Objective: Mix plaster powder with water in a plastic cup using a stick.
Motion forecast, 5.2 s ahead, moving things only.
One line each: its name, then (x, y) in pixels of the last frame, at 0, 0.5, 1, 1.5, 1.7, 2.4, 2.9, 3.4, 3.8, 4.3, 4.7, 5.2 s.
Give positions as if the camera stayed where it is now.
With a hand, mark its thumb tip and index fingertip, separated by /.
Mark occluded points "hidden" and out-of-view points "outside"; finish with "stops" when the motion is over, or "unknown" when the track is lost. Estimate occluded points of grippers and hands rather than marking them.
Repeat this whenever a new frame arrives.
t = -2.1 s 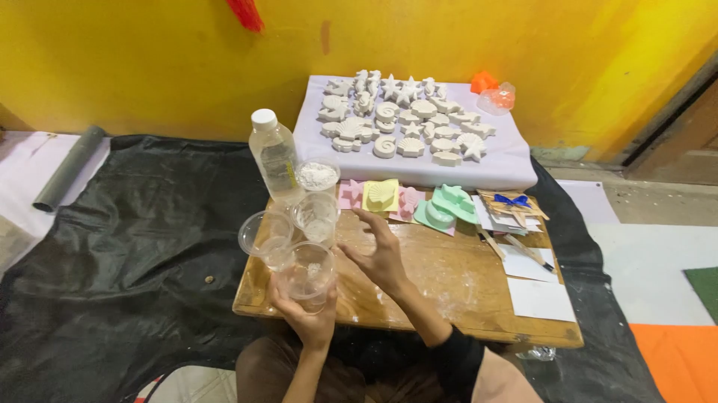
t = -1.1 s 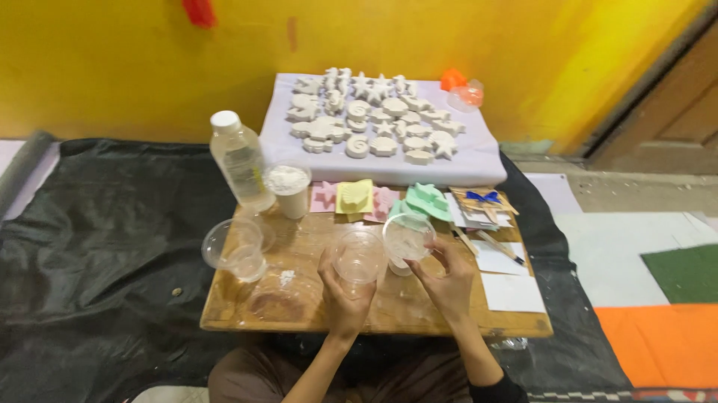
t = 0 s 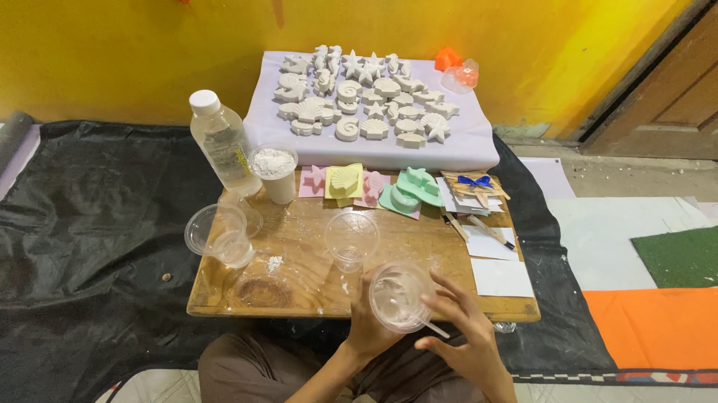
clear plastic cup partly filled with plaster: (399, 298) (386, 318) (382, 324) (380, 322) (376, 321) (370, 313) (369, 304) (365, 307) (362, 301) (363, 300) (360, 299) (344, 294)
clear plastic spoon: (426, 324) (411, 323) (397, 336) (390, 336) (394, 324) (390, 332) (395, 313) (376, 328) (394, 316) (390, 320) (388, 320) (379, 303)
left hand: (424, 315)/(388, 270) (401, 323)/(376, 289) (391, 326)/(374, 293) (390, 321)/(370, 293) (386, 316)/(365, 295) (381, 316)/(360, 289) (378, 298)/(358, 276) (374, 313)/(351, 283) (373, 295)/(348, 276) (374, 304)/(349, 274) (371, 293)/(346, 275) (368, 299)/(325, 268)
right hand: (417, 341)/(422, 298) (420, 345)/(423, 333) (404, 347)/(400, 339) (398, 353)/(397, 346) (409, 344)/(406, 337) (409, 343)/(407, 335) (432, 313)/(424, 315) (390, 346)/(393, 340) (419, 317)/(414, 320) (416, 324)/(409, 326) (416, 324)/(411, 324) (422, 304)/(413, 304)

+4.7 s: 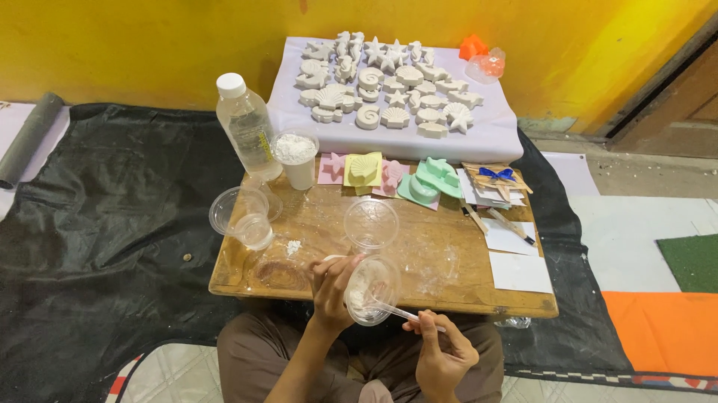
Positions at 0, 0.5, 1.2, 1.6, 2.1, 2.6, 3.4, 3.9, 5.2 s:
clear plastic cup partly filled with plaster: (369, 289) (354, 283) (323, 263) (327, 267) (349, 290) (353, 302) (358, 283) stops
clear plastic spoon: (396, 311) (388, 294) (397, 234) (403, 229) (367, 299) (363, 314) (390, 300) (387, 298) (384, 304)
left hand: (381, 283)/(356, 264) (377, 289)/(335, 256) (350, 267)/(303, 243) (351, 265)/(307, 244) (371, 295)/(329, 263) (360, 296)/(341, 275) (371, 287)/(347, 255) (368, 283)/(344, 254) (366, 290)/(355, 256)
right hand: (425, 316)/(420, 316) (432, 297)/(423, 296) (410, 239)/(404, 242) (445, 229)/(440, 234) (372, 316)/(373, 310) (374, 319)/(371, 318) (414, 297)/(407, 298) (418, 300)/(414, 298) (401, 308)/(400, 305)

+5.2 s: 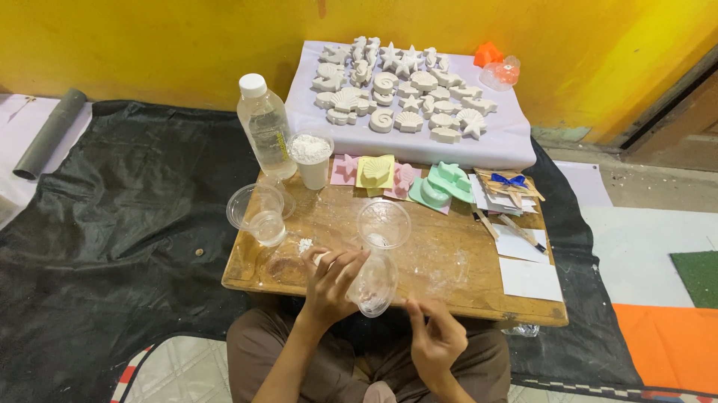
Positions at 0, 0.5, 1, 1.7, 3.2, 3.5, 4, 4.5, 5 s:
clear plastic cup partly filled with plaster: (368, 281) (364, 278) (366, 279) (331, 260) (365, 287) (376, 283) (369, 275) (371, 274) (364, 269)
clear plastic spoon: (393, 301) (394, 290) (395, 294) (424, 226) (379, 290) (384, 306) (398, 280) (392, 294) (393, 279)
left hand: (375, 287)/(366, 253) (377, 288)/(359, 248) (372, 278)/(361, 251) (355, 269)/(315, 240) (379, 284)/(350, 255) (389, 286)/(364, 254) (381, 282)/(358, 248) (374, 276)/(370, 248) (375, 277)/(351, 241)
right hand: (410, 305)/(409, 302) (425, 291)/(419, 290) (422, 295)/(417, 294) (466, 225)/(461, 232) (392, 306)/(391, 300) (399, 317)/(395, 316) (435, 279)/(428, 282) (411, 293)/(407, 296) (426, 281)/(421, 279)

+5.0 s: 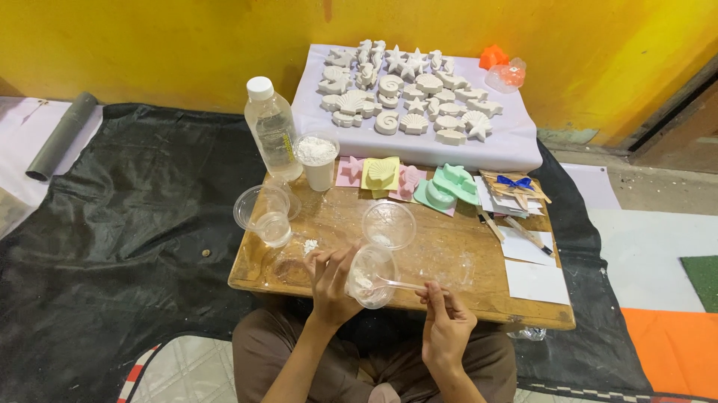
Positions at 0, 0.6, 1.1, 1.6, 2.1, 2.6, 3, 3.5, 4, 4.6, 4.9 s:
clear plastic mixing cup: (388, 228) (388, 228) (388, 228) (388, 228) (388, 228) (388, 228) (388, 228) (388, 228) (398, 242) (422, 278) (437, 261)
clear plastic cup partly filled with plaster: (369, 275) (361, 269) (325, 255) (340, 262) (345, 279) (317, 198) (316, 196) (308, 202) stops
clear plastic spoon: (398, 285) (401, 270) (414, 237) (424, 235) hidden hidden hidden hidden hidden hidden hidden
left hand: (381, 284)/(357, 247) (376, 287)/(339, 243) (350, 261)/(308, 239) (363, 273)/(326, 249) (361, 285)/(332, 262) (347, 202)/(301, 183) (343, 199)/(297, 180) (380, 257)/(333, 238) (428, 258)/(396, 221) (450, 292)/(415, 252) (459, 290)/(421, 228)
right hand: (432, 288)/(426, 285) (447, 275)/(444, 273) (436, 235)/(431, 242) (467, 235)/(458, 244) (343, 326)/(340, 299) (423, 311)/(423, 299) (457, 311)/(453, 301) (500, 311)/(504, 301) (537, 297)/(541, 296) (420, 289)/(441, 251) (414, 275)/(440, 248)

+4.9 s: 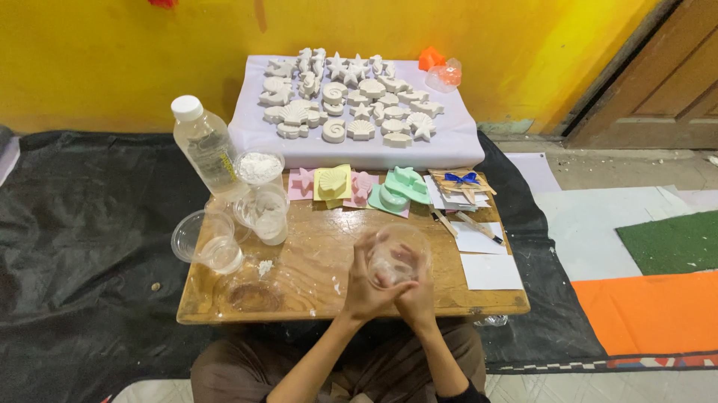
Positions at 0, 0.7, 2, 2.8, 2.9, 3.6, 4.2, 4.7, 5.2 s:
clear plastic mixing cup: (396, 257) (368, 264) (361, 267) (361, 267) (360, 266) (360, 267) (361, 265) (361, 266) (367, 262)
long plaster-coated stick with black band: (480, 228) (480, 228) (480, 228) (480, 228) (480, 228) (480, 228) (469, 235) (434, 236) (437, 234)
left hand: (418, 283)/(376, 228) (379, 287)/(353, 241) (377, 291)/(350, 257) stops
right hand: (376, 274)/(399, 245) (403, 271)/(409, 246) (445, 217)/(444, 221) (457, 243)/(454, 245) (459, 247)/(457, 249) (454, 230)/(457, 231) (479, 246)/(480, 242) (441, 243)/(442, 246) (447, 243)/(449, 243)

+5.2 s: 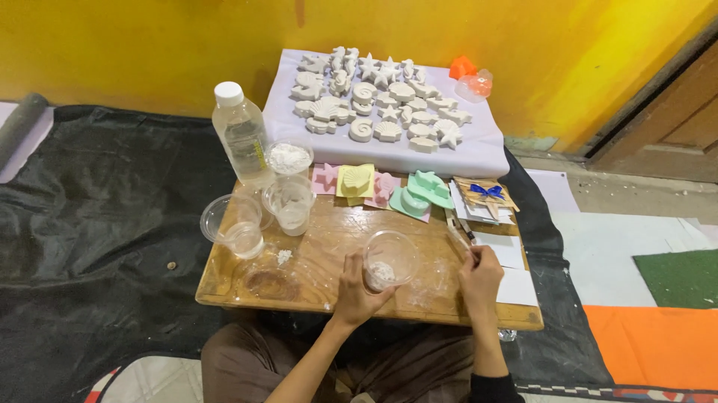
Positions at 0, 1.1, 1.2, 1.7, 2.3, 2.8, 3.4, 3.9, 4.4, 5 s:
clear plastic mixing cup: (388, 261) (401, 256) stops
clear plastic cup of water: (233, 225) (270, 249) (301, 252) (377, 247) stops
long plaster-coated stick with black band: (461, 240) (507, 266) (514, 270) (470, 282) (468, 284) (465, 280) (458, 277) stops
left hand: (394, 288)/(374, 251) (298, 253)/(253, 227) (333, 266)/(295, 225) (405, 282)/(380, 220) (396, 281)/(381, 217) (398, 284)/(382, 215) (400, 288)/(382, 225) (400, 289)/(385, 215) (398, 289)/(385, 212) (394, 279)/(383, 223)
right hand: (467, 251)/(470, 250) (473, 294)/(495, 271) (460, 300)/(497, 276) (390, 309)/(451, 284) (387, 307)/(449, 283) (387, 305)/(445, 280) (386, 302)/(440, 276) (385, 302)/(439, 276) (387, 303)/(438, 276) (391, 303)/(440, 276)

